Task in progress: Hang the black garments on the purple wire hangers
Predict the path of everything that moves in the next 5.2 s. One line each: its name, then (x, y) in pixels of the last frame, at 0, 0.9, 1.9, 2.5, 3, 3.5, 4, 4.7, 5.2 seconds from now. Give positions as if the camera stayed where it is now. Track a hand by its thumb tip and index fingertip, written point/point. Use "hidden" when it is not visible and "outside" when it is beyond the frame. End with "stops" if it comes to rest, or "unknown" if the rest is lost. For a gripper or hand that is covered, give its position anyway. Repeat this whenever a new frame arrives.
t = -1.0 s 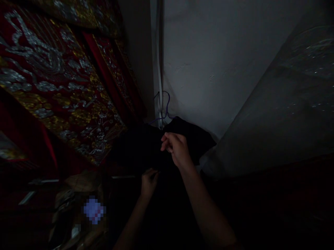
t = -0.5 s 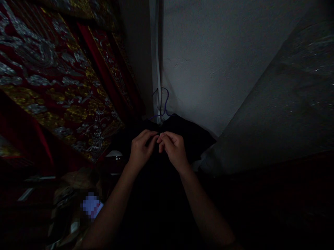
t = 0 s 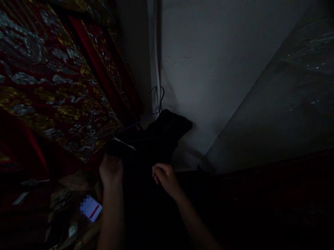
black garment: (149, 174) (164, 194) (164, 189) (176, 184) (175, 184) (186, 175) (161, 201) (155, 173) (162, 169)
purple wire hanger: (158, 117) (158, 117) (158, 117) (165, 119) (163, 120) (187, 102) (140, 166) (153, 115) (157, 102)
left hand: (109, 149)/(112, 155) (157, 174)/(160, 173) (143, 134)/(144, 130) (130, 126)/(132, 124) (138, 128)/(140, 126) (136, 124)/(137, 117) (147, 170)/(152, 167) (136, 152)/(140, 140) (149, 156)/(152, 142)
right hand: (154, 168)/(155, 177) (167, 149)/(160, 145) (178, 146)/(176, 146) (209, 130)/(209, 133) unknown

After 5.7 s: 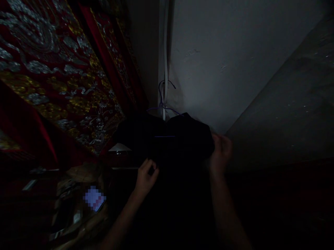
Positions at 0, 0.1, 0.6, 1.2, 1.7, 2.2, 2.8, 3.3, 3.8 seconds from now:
black garment: (170, 174) (170, 175) (166, 183) (168, 181) (168, 181) (157, 173) (164, 193) (174, 197) (152, 182)
left hand: (158, 166)/(155, 168) (159, 168)/(154, 163) (161, 171)/(165, 167) (162, 173)/(164, 170) (162, 145)/(162, 135) (113, 129)/(116, 129) (155, 158)/(157, 160) (162, 178)/(166, 173) (126, 151)/(126, 156)
right hand: (217, 141)/(216, 139) (213, 153)/(214, 151) (163, 166)/(166, 173) (168, 150)/(168, 153) (168, 132)/(169, 137) (163, 154)/(164, 158) (170, 165)/(169, 165) (174, 151)/(172, 152) (177, 132)/(182, 139)

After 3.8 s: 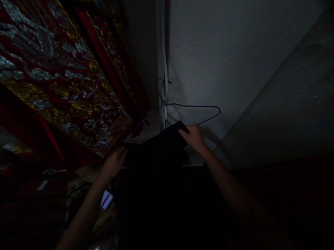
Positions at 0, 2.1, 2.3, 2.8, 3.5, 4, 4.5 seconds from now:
black garment: (157, 181) (178, 161) (160, 171) (162, 186) (168, 168) (160, 172) (161, 174)
purple wire hanger: (166, 111) (147, 105) (136, 128) (152, 120) (169, 112) stops
left hand: (130, 151)/(130, 156) (140, 108)/(139, 100) (143, 111)/(143, 105) unknown
right hand: (179, 130)/(185, 137) (235, 104)/(196, 120) (186, 162)/(172, 153) (190, 143)/(192, 150) (199, 120)/(199, 120) (163, 163)/(162, 170) (174, 171)/(173, 179)

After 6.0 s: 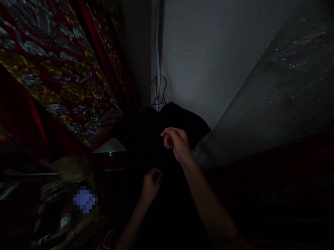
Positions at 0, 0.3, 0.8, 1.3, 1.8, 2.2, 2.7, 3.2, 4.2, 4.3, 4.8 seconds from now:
black garment: (162, 167) (163, 173) (160, 180) (158, 173) (153, 175) (160, 191) (166, 188) (158, 181) (169, 170) (169, 173) (165, 171)
left hand: (162, 172)/(162, 173) (157, 138)/(159, 129) (158, 127)/(158, 129) (154, 123)/(155, 124) (114, 143)/(115, 147) (151, 153)/(150, 154) (161, 164)/(162, 166) (127, 149)/(127, 152) (138, 113)/(139, 111) (143, 114)/(144, 112) (132, 114)/(132, 114)
right hand: (166, 128)/(161, 135) (166, 131)/(162, 138) (160, 128)/(159, 136) (157, 130)/(158, 137) (168, 153)/(166, 160) (155, 164)/(158, 148) (170, 139)/(161, 135) (175, 126)/(180, 131) (200, 121)/(194, 123) unknown

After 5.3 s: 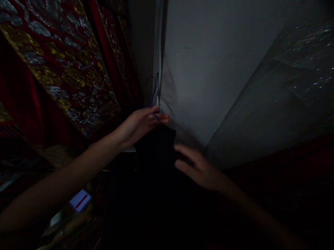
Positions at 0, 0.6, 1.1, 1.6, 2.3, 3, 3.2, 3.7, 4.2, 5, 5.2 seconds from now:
black garment: (157, 177) (146, 167) (155, 163) (154, 163) (161, 167) (155, 170) (156, 167) (161, 162) (156, 161) (152, 163) (151, 161)
purple wire hanger: (154, 111) (141, 108) (156, 99) stops
left hand: (157, 109)/(164, 114) (135, 103)/(134, 100) (151, 142)/(148, 141) (154, 155)/(145, 145) (158, 163)/(158, 158) (152, 165)/(153, 167) (154, 165)/(155, 167) (149, 152)/(151, 147) (154, 115)/(156, 116) stops
right hand: (176, 158)/(168, 148) (181, 115)/(180, 122) (195, 108)/(194, 113) (157, 157)/(158, 160) (160, 164)/(158, 170) (153, 162)/(151, 170) (157, 144)/(154, 149) (157, 121)/(155, 128) (158, 118)/(156, 125) stops

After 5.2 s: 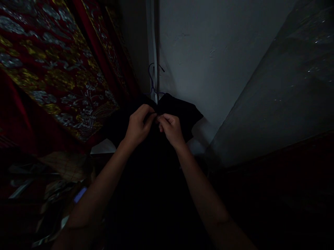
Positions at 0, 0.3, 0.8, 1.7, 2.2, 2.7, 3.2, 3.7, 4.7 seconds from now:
black garment: (152, 163) (153, 164) (152, 169) (163, 176) (152, 170) (156, 163) (162, 164) (155, 160) (146, 165)
purple wire hanger: (154, 94) (154, 94) (154, 94) (154, 94) (154, 94) (153, 95) (153, 95) (151, 89) (158, 108)
left hand: (154, 113)/(154, 115) (147, 104)/(146, 106) unknown
right hand: (158, 115)/(157, 124) (160, 123)/(158, 130) (165, 150)/(164, 158) (169, 120)/(164, 121) (170, 120)/(176, 127) (194, 106)/(193, 100) unknown

